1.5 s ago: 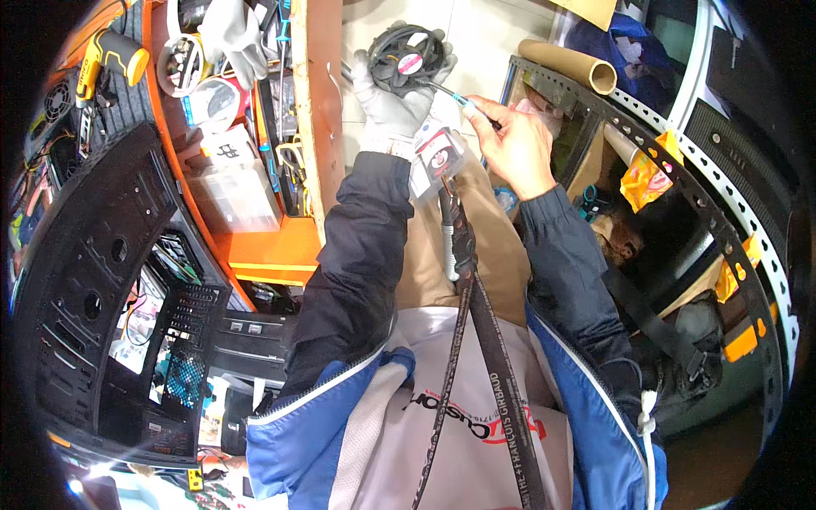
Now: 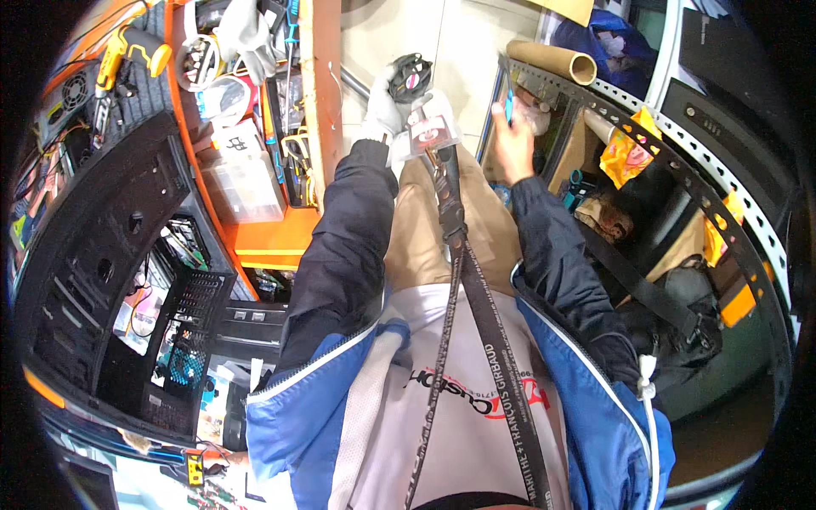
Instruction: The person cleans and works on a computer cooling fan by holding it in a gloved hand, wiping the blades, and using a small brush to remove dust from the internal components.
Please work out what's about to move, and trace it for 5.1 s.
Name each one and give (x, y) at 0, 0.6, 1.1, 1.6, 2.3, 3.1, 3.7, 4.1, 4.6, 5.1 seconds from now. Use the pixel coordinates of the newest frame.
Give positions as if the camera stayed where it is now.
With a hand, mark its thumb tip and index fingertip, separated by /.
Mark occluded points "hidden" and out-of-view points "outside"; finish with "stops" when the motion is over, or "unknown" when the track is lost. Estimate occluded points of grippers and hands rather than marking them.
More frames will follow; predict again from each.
black computer cooling fan: (411, 78) (408, 63) (406, 77) (413, 74) (403, 73) (402, 73) (407, 80) (382, 70) (401, 84) (402, 76)
small blue-handled brush: (509, 105) (519, 117) (445, 116) (434, 106) (421, 114) (440, 103) (435, 99) (465, 113) (447, 107) (441, 112)
left hand: (389, 64)/(412, 59) (381, 51)/(411, 46) (380, 66)/(409, 58) (385, 65)/(412, 50) (379, 60)/(400, 53) (363, 59)/(401, 48) (377, 63)/(417, 59) (360, 63)/(387, 52) (374, 73)/(401, 64) (369, 67)/(409, 58)
right hand: (491, 100)/(493, 104) (497, 166)/(509, 169) (456, 124)/(458, 123) (441, 120)/(444, 109) (426, 125)/(435, 120) (442, 108)/(442, 105) (451, 106)/(455, 103) (463, 122)/(468, 119) (449, 113)/(452, 110) (441, 117)/(442, 109)

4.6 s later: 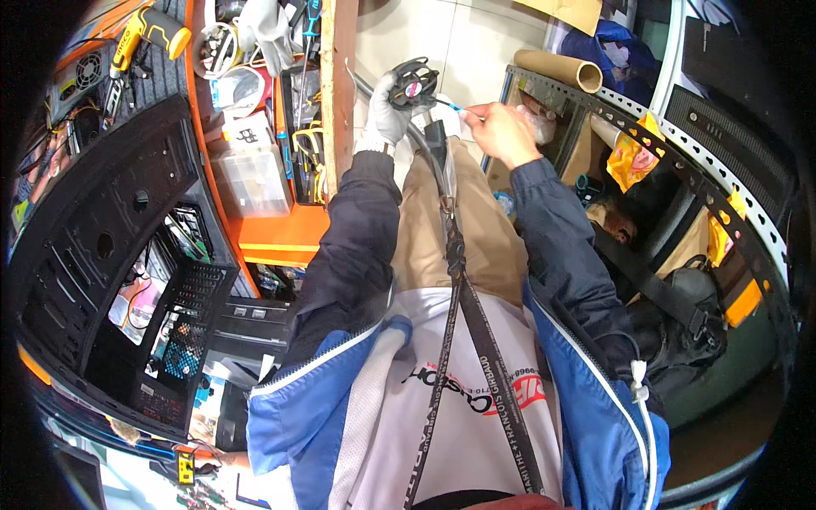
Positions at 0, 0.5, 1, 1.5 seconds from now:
black computer cooling fan: (413, 85) (415, 78) (423, 72) (422, 67)
small blue-handled brush: (458, 108) (452, 113) (460, 108) (441, 101)
left hand: (387, 73)/(414, 66) (383, 67)/(421, 60) (386, 61)/(424, 54) (385, 51)/(422, 43)

